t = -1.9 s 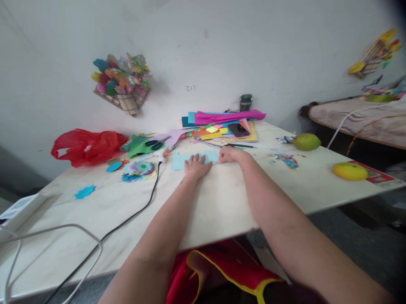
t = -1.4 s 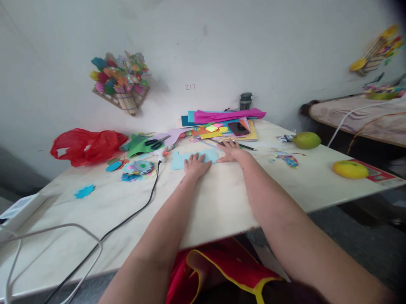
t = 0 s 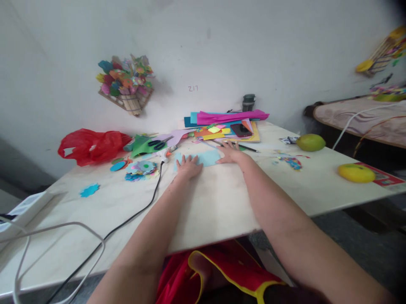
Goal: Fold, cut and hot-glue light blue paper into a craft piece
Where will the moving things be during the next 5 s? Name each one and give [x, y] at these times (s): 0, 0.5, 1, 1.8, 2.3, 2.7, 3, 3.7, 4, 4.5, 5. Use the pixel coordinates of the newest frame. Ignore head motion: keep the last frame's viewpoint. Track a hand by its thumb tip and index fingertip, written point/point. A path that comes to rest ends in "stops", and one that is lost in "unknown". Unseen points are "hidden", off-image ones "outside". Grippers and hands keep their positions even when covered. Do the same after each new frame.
left hand: [203, 164]/[198, 156] [193, 169]/[191, 158] [186, 170]/[185, 170] [185, 169]/[184, 171] [187, 170]/[186, 171] [186, 169]/[186, 171] [186, 170]/[185, 172] [189, 169]/[184, 165] [187, 169]/[181, 165] [183, 170]/[179, 171] [180, 171]/[175, 161]
right hand: [216, 162]/[216, 146] [197, 163]/[194, 161] [196, 168]/[195, 168] [193, 168]/[196, 168] [192, 168]/[197, 169] [192, 168]/[197, 169] [192, 168]/[197, 170] [194, 166]/[195, 165] [194, 166]/[195, 165] [189, 170]/[186, 169] [185, 176]/[182, 172]

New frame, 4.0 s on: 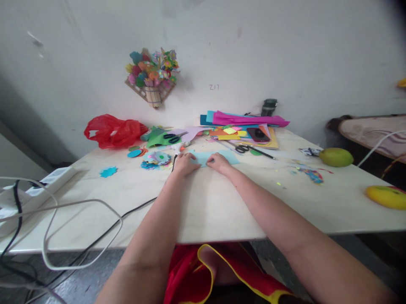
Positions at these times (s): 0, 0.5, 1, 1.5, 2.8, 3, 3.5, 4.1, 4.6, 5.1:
left hand: [200, 166]/[195, 160] [195, 166]/[192, 167] [193, 166]/[189, 156] [190, 165]/[185, 153] [204, 163]/[205, 158] [207, 167]/[204, 160] [215, 173]/[211, 163] [216, 173]/[212, 163] [212, 168]/[211, 161] [211, 167]/[210, 161]
right hand: [208, 163]/[208, 162] [202, 166]/[199, 165] [198, 172]/[195, 167] [198, 173]/[193, 168] [202, 169]/[201, 159] [210, 165]/[208, 156] [213, 163]/[211, 155] [214, 163]/[212, 154] [218, 162]/[216, 163] [218, 162]/[216, 163]

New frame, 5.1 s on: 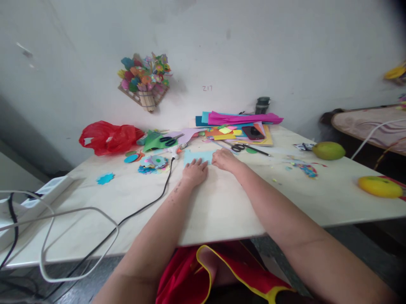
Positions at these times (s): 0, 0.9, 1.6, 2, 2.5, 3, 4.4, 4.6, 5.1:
left hand: [207, 168]/[207, 162] [205, 166]/[207, 164] [202, 165]/[202, 164] [202, 165]/[205, 164] [202, 165]/[203, 164] [203, 165]/[202, 165] [201, 166]/[199, 167] [201, 165]/[199, 167] [201, 166]/[197, 162]

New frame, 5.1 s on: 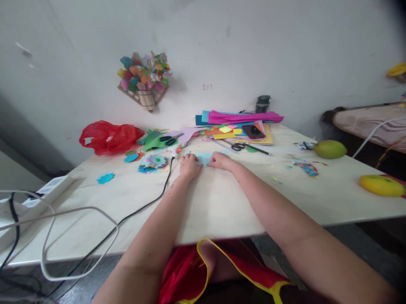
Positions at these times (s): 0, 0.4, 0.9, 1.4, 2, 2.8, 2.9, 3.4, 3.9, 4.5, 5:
left hand: [201, 165]/[197, 161] [202, 165]/[204, 165] [210, 168]/[208, 165] [210, 167]/[208, 163] [190, 160]/[189, 160] [191, 166]/[190, 166] [191, 166]/[190, 166] [190, 166]/[189, 167] [190, 165]/[187, 165] [186, 165]/[188, 164] [197, 172]/[194, 168]
right hand: [208, 166]/[212, 168] [209, 166]/[211, 167] [209, 162]/[213, 164] [207, 156]/[202, 154] [204, 163]/[202, 163] [201, 164]/[201, 164] stops

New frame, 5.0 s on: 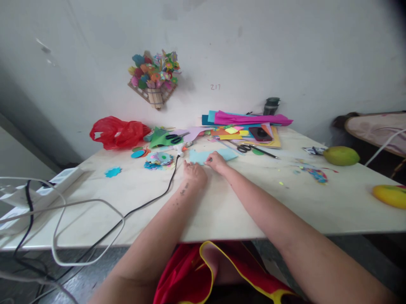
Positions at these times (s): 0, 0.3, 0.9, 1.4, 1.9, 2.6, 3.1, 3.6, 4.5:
left hand: [202, 171]/[199, 167] [207, 166]/[202, 160] [210, 169]/[207, 162] [211, 170]/[203, 165] [212, 170]/[200, 165] [213, 170]/[206, 162] [210, 167]/[201, 166] [194, 166]/[194, 162] [192, 162]/[192, 159]

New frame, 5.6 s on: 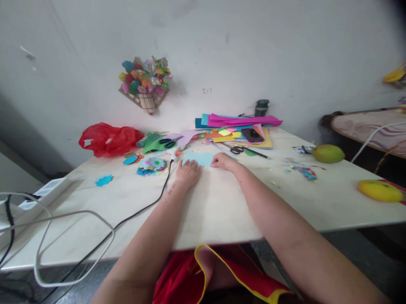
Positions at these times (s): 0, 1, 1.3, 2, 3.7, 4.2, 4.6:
left hand: [199, 167]/[198, 165] [208, 171]/[208, 166] [211, 172]/[212, 166] [212, 173]/[212, 166] [218, 174]/[217, 166] [218, 174]/[216, 166] [215, 173]/[206, 165]
right hand: [213, 166]/[212, 167] [215, 167]/[217, 167] [216, 167]/[217, 167] [222, 168]/[222, 167] [225, 168]/[234, 169] [215, 161]/[216, 163] [212, 163]/[214, 165]

